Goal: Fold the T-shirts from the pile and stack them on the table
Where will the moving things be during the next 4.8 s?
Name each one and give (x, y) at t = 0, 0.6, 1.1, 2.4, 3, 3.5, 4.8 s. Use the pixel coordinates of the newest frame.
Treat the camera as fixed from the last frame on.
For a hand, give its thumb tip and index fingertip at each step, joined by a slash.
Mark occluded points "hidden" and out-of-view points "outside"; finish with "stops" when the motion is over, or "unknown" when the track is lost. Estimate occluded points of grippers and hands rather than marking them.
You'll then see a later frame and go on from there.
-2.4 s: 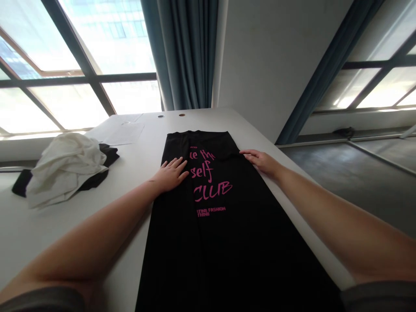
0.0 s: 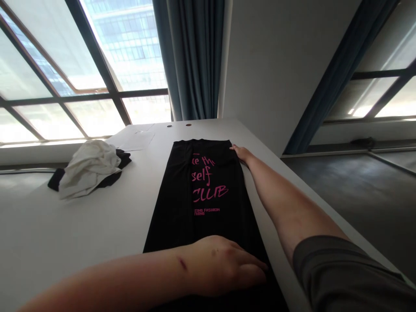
black T-shirt with pink lettering: (204, 199) (195, 200) (194, 198) (189, 212) (189, 213) (183, 230) (194, 195)
left hand: (258, 283)/(261, 278) (208, 297)/(204, 296) (197, 300)/(208, 289) (127, 279)/(150, 270) (127, 286)/(153, 283) (115, 301)/(135, 299) (166, 186)/(169, 177)
right hand: (232, 144)/(229, 150) (196, 145)/(193, 145) (189, 161)/(191, 155) (232, 255)/(212, 236) (251, 291)/(211, 271) outside (218, 183)/(216, 173)

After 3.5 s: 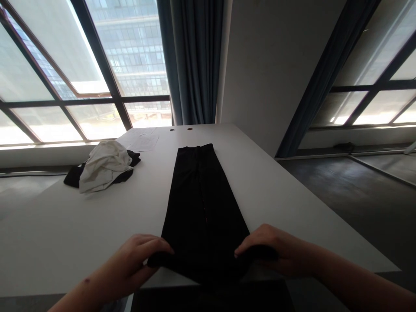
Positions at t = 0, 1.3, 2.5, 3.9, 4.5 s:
black T-shirt with pink lettering: (203, 206) (201, 189) (204, 191) (203, 195) (200, 192)
left hand: (155, 258)/(170, 257) (177, 181)/(179, 173) (182, 147)/(183, 140) (183, 173)/(189, 174) (162, 219)/(183, 213)
right hand: (250, 259)/(236, 258) (222, 178)/(220, 170) (212, 148)/(213, 141) (216, 181)/(208, 177) (241, 211)/(220, 208)

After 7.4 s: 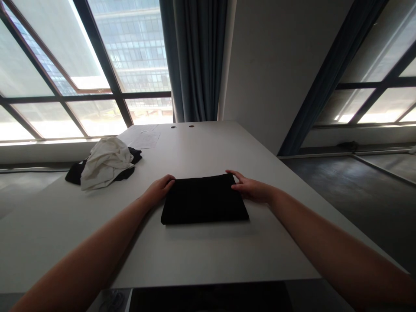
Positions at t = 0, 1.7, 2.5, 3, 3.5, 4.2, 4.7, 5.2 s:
black T-shirt with pink lettering: (204, 199) hidden (247, 141) stops
white T-shirt: (107, 162) (107, 162) (107, 162) (107, 162) (107, 162) (108, 157) (118, 154) (160, 173)
left hand: (174, 181)/(175, 182) (176, 188)/(178, 188) (174, 191)/(178, 188) (174, 192)/(178, 188) (160, 182)/(163, 177) (103, 161)/(102, 162) (142, 162)/(145, 162) (189, 195)/(194, 188)

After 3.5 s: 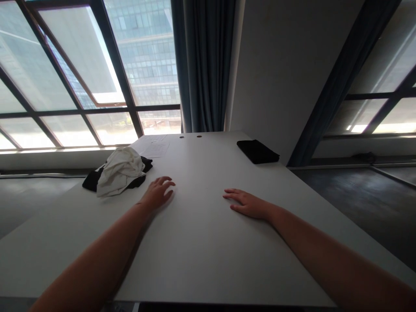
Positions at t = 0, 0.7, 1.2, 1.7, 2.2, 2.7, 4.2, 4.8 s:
white T-shirt: (120, 170) (123, 166) (133, 163) (171, 182) (179, 184) (208, 189) (232, 191) (235, 192)
left hand: (171, 191)/(174, 186) (119, 169)/(117, 170) (155, 171)/(157, 171) (200, 205)/(204, 199) (160, 177)/(156, 169) (190, 197)/(194, 184) (170, 179)/(165, 168) (183, 184)/(184, 186)
right hand: (231, 207)/(223, 196) (230, 207)/(223, 197) (230, 207)/(223, 197) (231, 208)/(223, 197) (231, 208)/(223, 198) (230, 197)/(226, 191) (280, 167)/(276, 166) (214, 203)/(209, 201)

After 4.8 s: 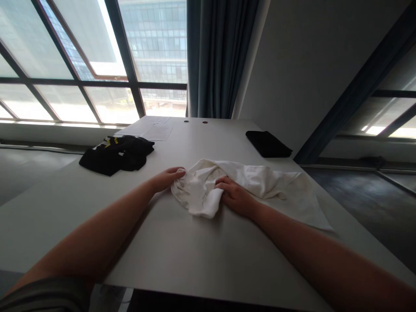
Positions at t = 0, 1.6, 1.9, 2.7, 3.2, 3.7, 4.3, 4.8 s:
white T-shirt: (242, 185) (240, 185) (245, 183) (209, 183) (211, 198) (219, 193) (222, 174) (220, 173)
left hand: (186, 172)/(186, 174) (184, 180)/(184, 176) (187, 196)/(194, 177) unknown
right hand: (219, 195)/(213, 193) (237, 188)/(234, 178) (225, 194)/(222, 187) (280, 158)/(288, 160) (218, 222)/(220, 208) (223, 214)/(225, 212) (261, 163)/(267, 161) (236, 189)/(241, 187)

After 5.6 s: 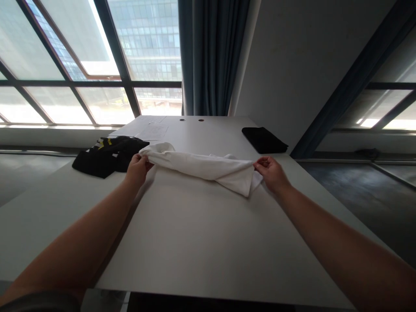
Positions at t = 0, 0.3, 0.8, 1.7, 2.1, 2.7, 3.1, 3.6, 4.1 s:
white T-shirt: (205, 167) (203, 171) (207, 172) (212, 183) (213, 184) (211, 185) (211, 196) (209, 213) (211, 235)
left hand: (150, 153)/(147, 155) (165, 169)/(162, 165) (174, 176)/(173, 161) (165, 175)/(161, 165) (180, 188)/(182, 180) (149, 175)/(146, 178) (169, 171)/(168, 167) (183, 184)/(177, 193) (178, 173)/(176, 158)
right hand: (253, 162)/(260, 162) (240, 196)/(239, 184) (234, 191)/(222, 170) (246, 179)/(243, 172) (252, 183)/(246, 171) (272, 166)/(267, 164) (252, 173)/(247, 168) (245, 194)/(246, 195) (246, 187)/(241, 179)

